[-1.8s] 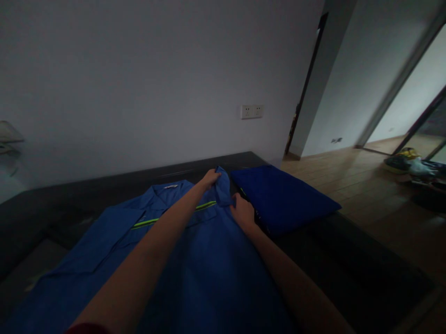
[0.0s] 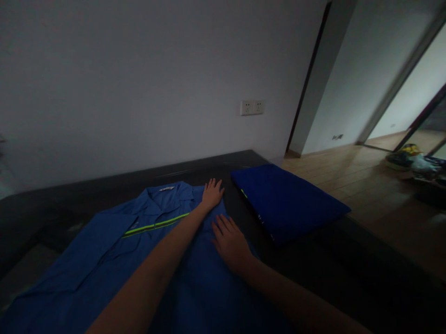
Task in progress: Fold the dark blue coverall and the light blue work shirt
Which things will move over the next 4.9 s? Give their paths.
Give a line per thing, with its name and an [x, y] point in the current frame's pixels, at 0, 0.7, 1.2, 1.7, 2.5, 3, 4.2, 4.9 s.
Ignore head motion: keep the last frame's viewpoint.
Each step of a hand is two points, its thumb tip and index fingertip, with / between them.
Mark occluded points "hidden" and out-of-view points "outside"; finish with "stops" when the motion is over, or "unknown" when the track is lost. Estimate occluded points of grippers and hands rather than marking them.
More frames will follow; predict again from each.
light blue work shirt: [171, 264] [165, 277] [165, 277] [161, 281] [162, 267] [160, 272] stops
left hand: [223, 188]/[221, 180] [222, 202]/[222, 191] [165, 193]/[168, 184] unknown
right hand: [212, 238]/[211, 223] [209, 245]/[211, 225] [224, 200]/[222, 196] [216, 194]/[222, 194] [213, 185]/[214, 180] [216, 183]/[219, 180] [250, 262]/[242, 257] outside

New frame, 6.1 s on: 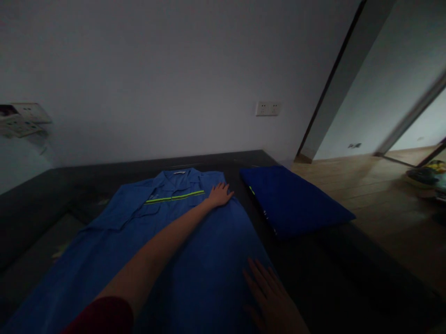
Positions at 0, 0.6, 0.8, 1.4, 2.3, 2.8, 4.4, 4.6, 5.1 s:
light blue work shirt: [171, 243] [171, 243] [171, 243] [171, 243] [165, 259] [164, 253] [199, 235] [215, 232] [217, 233]
left hand: [233, 191]/[229, 184] [194, 195]/[199, 183] [114, 235]/[126, 225] outside outside outside outside/[262, 322] unknown
right hand: [246, 303]/[241, 271] [248, 302]/[241, 273] [258, 307]/[246, 279] [250, 325]/[242, 287] [130, 243]/[130, 245] [90, 212]/[103, 202] [200, 176]/[198, 167] [212, 181]/[211, 172] [218, 183]/[216, 173]

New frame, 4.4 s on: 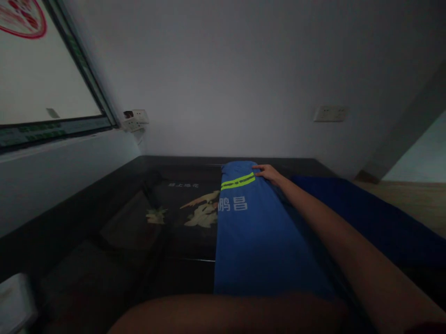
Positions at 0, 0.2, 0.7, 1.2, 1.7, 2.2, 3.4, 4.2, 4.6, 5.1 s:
light blue work shirt: [252, 230] [260, 233] [262, 235] [265, 235] [280, 255] [283, 269] [288, 277] [281, 273] stops
right hand: [255, 176]/[252, 167] [264, 182]/[262, 173] [269, 185]/[266, 176] [275, 188]/[272, 182] [358, 280]/[344, 272] outside outside outside outside outside

